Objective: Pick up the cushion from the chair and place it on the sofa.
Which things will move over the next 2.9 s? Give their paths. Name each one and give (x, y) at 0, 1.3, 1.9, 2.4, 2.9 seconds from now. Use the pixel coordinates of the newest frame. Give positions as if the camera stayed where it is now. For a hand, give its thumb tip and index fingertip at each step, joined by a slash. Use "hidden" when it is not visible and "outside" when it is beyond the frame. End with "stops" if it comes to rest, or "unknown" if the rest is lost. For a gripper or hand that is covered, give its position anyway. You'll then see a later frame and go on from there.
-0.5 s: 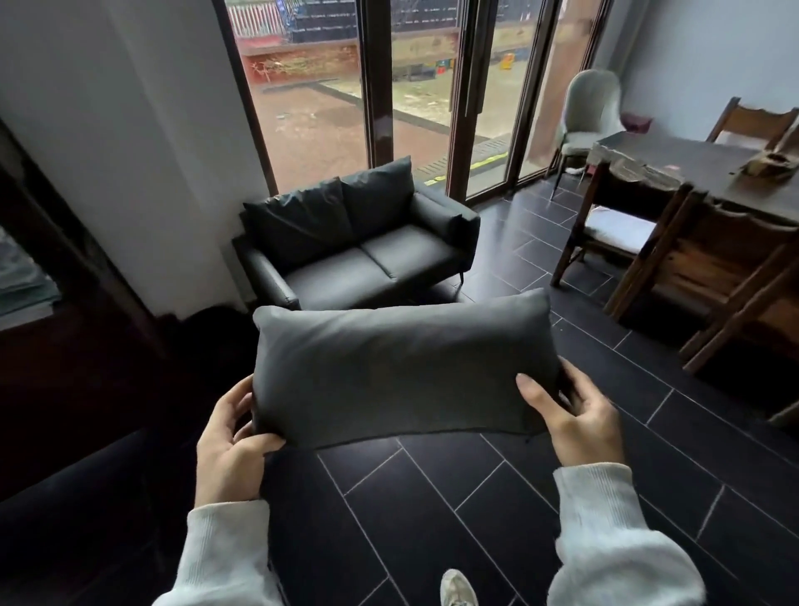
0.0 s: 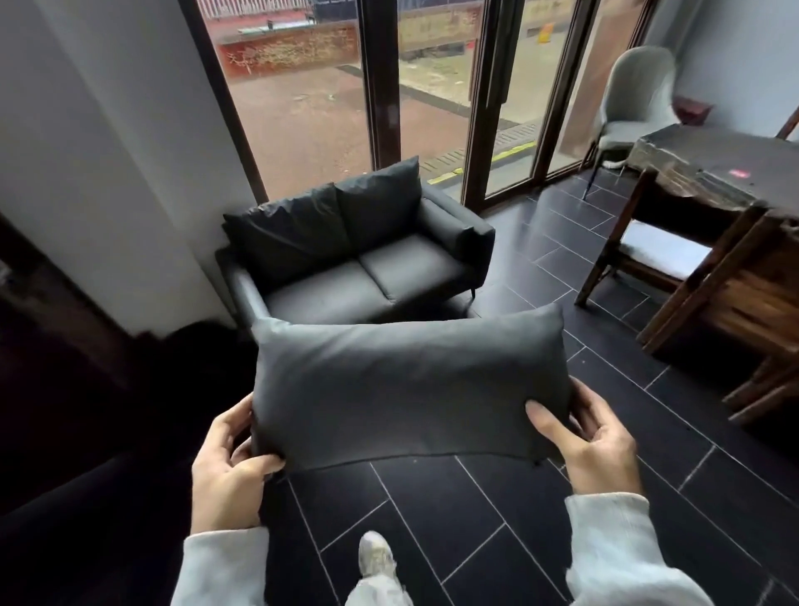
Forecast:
gray rectangular cushion: (409, 389) (396, 149) (298, 201) (276, 268) (276, 297)
left hand: (277, 471)/(266, 399) (343, 159)/(334, 175) (251, 219)/(258, 238) (269, 295)/(274, 308) (277, 316)/(277, 325)
right hand: (529, 411)/(555, 377) (444, 145)/(449, 121) (327, 183)/(325, 174) (259, 238)/(267, 243) (256, 276)/(258, 275)

